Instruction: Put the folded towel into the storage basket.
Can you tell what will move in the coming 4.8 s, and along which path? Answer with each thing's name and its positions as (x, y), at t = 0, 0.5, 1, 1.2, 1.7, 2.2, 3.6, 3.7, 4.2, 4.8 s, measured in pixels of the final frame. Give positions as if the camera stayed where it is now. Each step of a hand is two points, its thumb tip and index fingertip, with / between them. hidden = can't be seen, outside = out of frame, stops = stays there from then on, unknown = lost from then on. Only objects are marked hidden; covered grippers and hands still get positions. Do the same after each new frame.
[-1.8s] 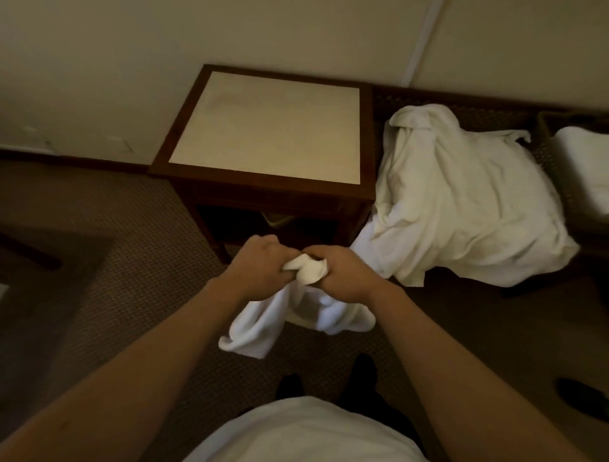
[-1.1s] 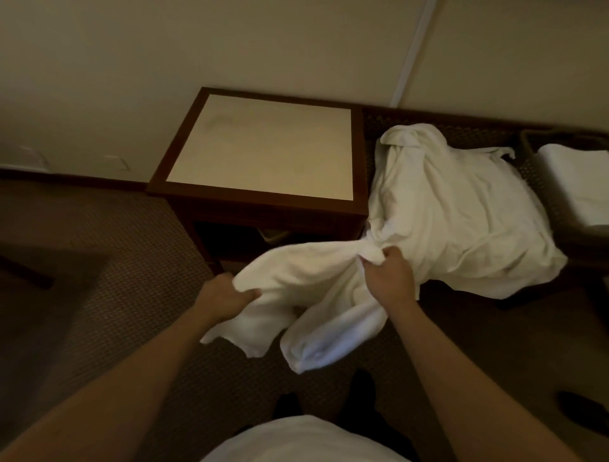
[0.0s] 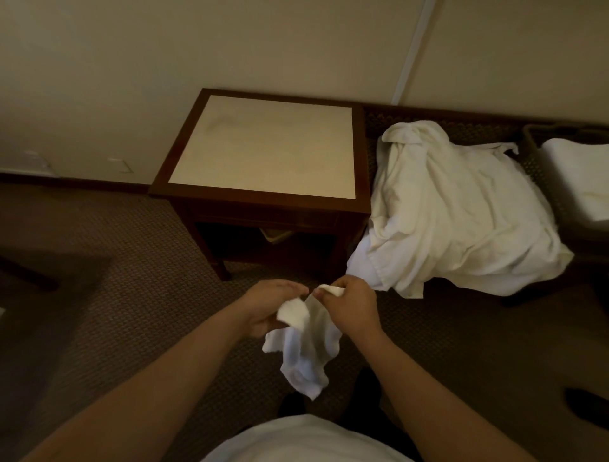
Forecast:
white towel: (304, 343) (310, 341) (309, 340) (309, 343) (323, 319) (343, 298) (345, 286) (346, 285) (333, 300) (356, 309)
left hand: (300, 294)/(308, 294) (311, 295)/(310, 298) (316, 281)/(319, 288) (313, 285)/(316, 289) (324, 283)/(331, 281) (317, 281)/(323, 281) (251, 292)/(252, 297) (251, 294)/(247, 291) (286, 260)/(267, 236) (285, 298)/(287, 293)
right hand: (317, 287)/(328, 298) (323, 285)/(321, 284) (322, 275)/(308, 274) (317, 283)/(307, 281) (345, 254)/(334, 257) (357, 233)/(345, 232) (391, 248)/(386, 254) (387, 251)/(383, 256) (373, 266)/(372, 268) (410, 189)/(422, 205)

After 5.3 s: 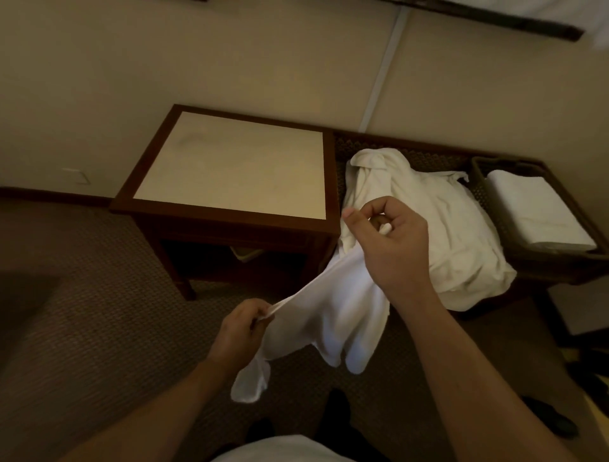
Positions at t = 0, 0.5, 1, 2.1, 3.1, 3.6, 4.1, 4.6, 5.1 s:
white towel: (325, 312) (324, 320) (294, 328) (290, 319) (292, 291) (284, 273) (287, 192) (288, 161) (279, 162)
left hand: (266, 318)/(271, 313) (273, 308)/(274, 305) (230, 298)/(233, 295) (216, 302)/(234, 294) (225, 278)/(231, 279) (202, 261)/(216, 253) (211, 157)/(219, 155) (244, 99)/(249, 101) (255, 143)/(247, 133)
right hand: (350, 207)/(358, 223) (373, 207)/(381, 221) (371, 265)/(365, 260) (378, 267)/(366, 265) (384, 239)/(380, 217) (372, 230)/(368, 222) (375, 161)/(372, 156) (361, 118)/(360, 116) (292, 127)/(291, 120)

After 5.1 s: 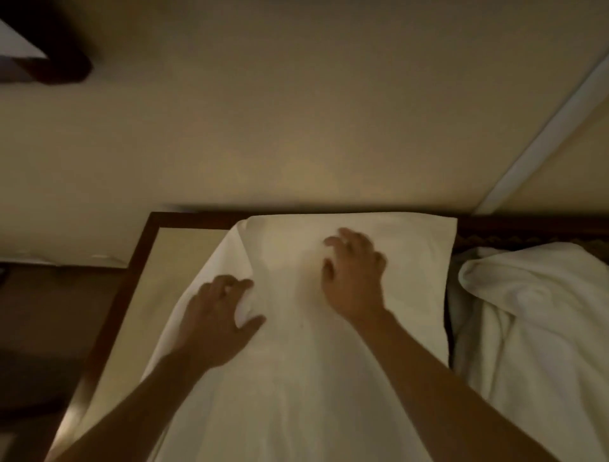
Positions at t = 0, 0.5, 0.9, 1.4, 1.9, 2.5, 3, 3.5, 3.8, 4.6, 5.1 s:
white towel: (304, 362) (280, 355) (253, 351) (240, 357) (247, 369) (226, 410) (223, 442) (218, 427) (226, 409) (233, 416) (242, 409)
left hand: (259, 315)/(247, 283) (142, 243)/(143, 218) (145, 229)/(147, 222) (150, 226)/(140, 218) (144, 260)/(126, 238) outside/(33, 458) outside outside/(175, 460) outside/(179, 413) outside/(152, 422) outside/(215, 443)
right hand: (329, 263)/(327, 241) (242, 277)/(253, 245) (241, 274)/(253, 241) (243, 275)/(255, 244) (252, 272)/(262, 243) outside/(210, 441) outside outside outside outside outside

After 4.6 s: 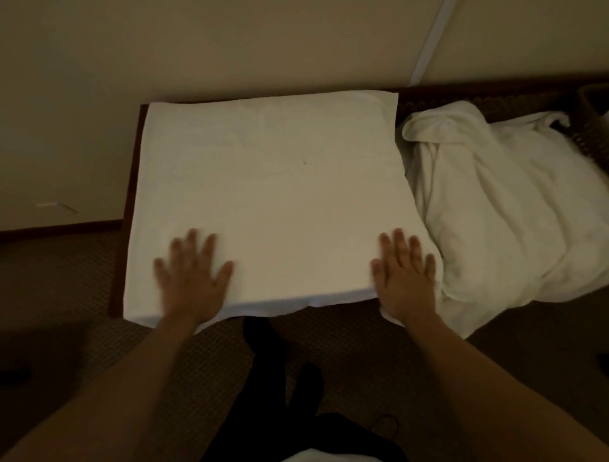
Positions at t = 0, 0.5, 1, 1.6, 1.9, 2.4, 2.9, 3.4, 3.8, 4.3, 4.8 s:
white towel: (278, 205) (283, 200) (271, 201) (253, 188) (243, 193) (210, 189) (260, 184) (315, 172) stops
left hand: (226, 264)/(207, 237) (263, 262)/(264, 236) (210, 180)/(205, 156) (165, 118)/(155, 103) (152, 120)/(138, 125) (93, 70)/(90, 81) (242, 30)/(241, 31) (314, 98)/(319, 91) (265, 102)/(256, 95) (262, 97)/(254, 98) (255, 96)/(242, 105)
right hand: (381, 260)/(390, 236) (264, 294)/(270, 259) (241, 215)/(262, 191) (128, 192)/(162, 189) (127, 226)/(127, 215) (65, 153)/(85, 168) (258, 130)/(251, 149) (367, 150)/(371, 166) (367, 86)/(369, 93) (362, 83)/(366, 96) (365, 90)/(373, 102)

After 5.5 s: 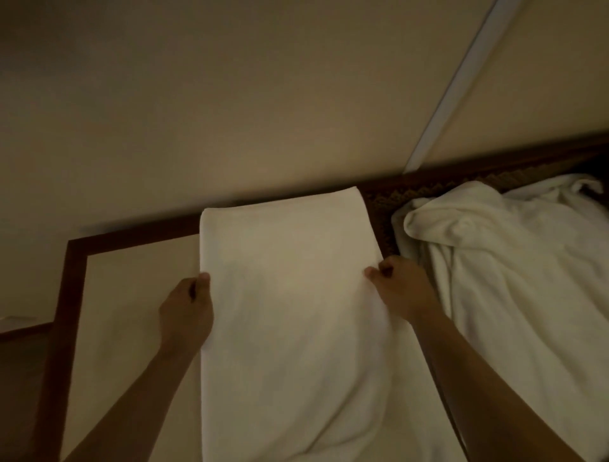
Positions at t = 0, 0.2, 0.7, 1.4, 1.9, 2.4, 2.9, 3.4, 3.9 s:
white towel: (300, 343) (301, 347) (308, 356) (315, 438) outside (342, 459) (341, 458) (341, 446) (332, 431)
left hand: (202, 275)/(208, 296) (212, 276)/(208, 295) (211, 316)/(210, 336) outside outside outside outside outside outside
right hand: (366, 267)/(376, 274) (385, 263)/(388, 271) (381, 270)/(391, 284) (356, 455)/(376, 447) outside outside outside outside outside

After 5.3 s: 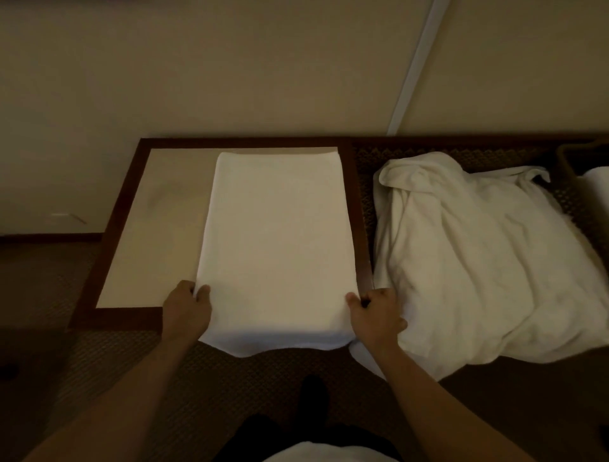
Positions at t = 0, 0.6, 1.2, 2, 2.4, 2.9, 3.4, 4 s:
white towel: (278, 255) (278, 253) (276, 249) (274, 252) (274, 251) (272, 237) (270, 208) (271, 218)
left hand: (205, 286)/(196, 289) (202, 265)/(200, 272) (205, 228)/(203, 242) (202, 231)/(195, 240) (239, 239)/(225, 218) (242, 190)/(225, 172) (243, 147)/(228, 135) (217, 115)/(218, 123)
right hand: (350, 295)/(358, 308) (348, 271)/(352, 284) (344, 240)/(349, 249) (349, 235)/(354, 236) (321, 236)/(337, 215) (307, 185)/(322, 164) (298, 146)/(315, 133) (329, 118)/(330, 127)

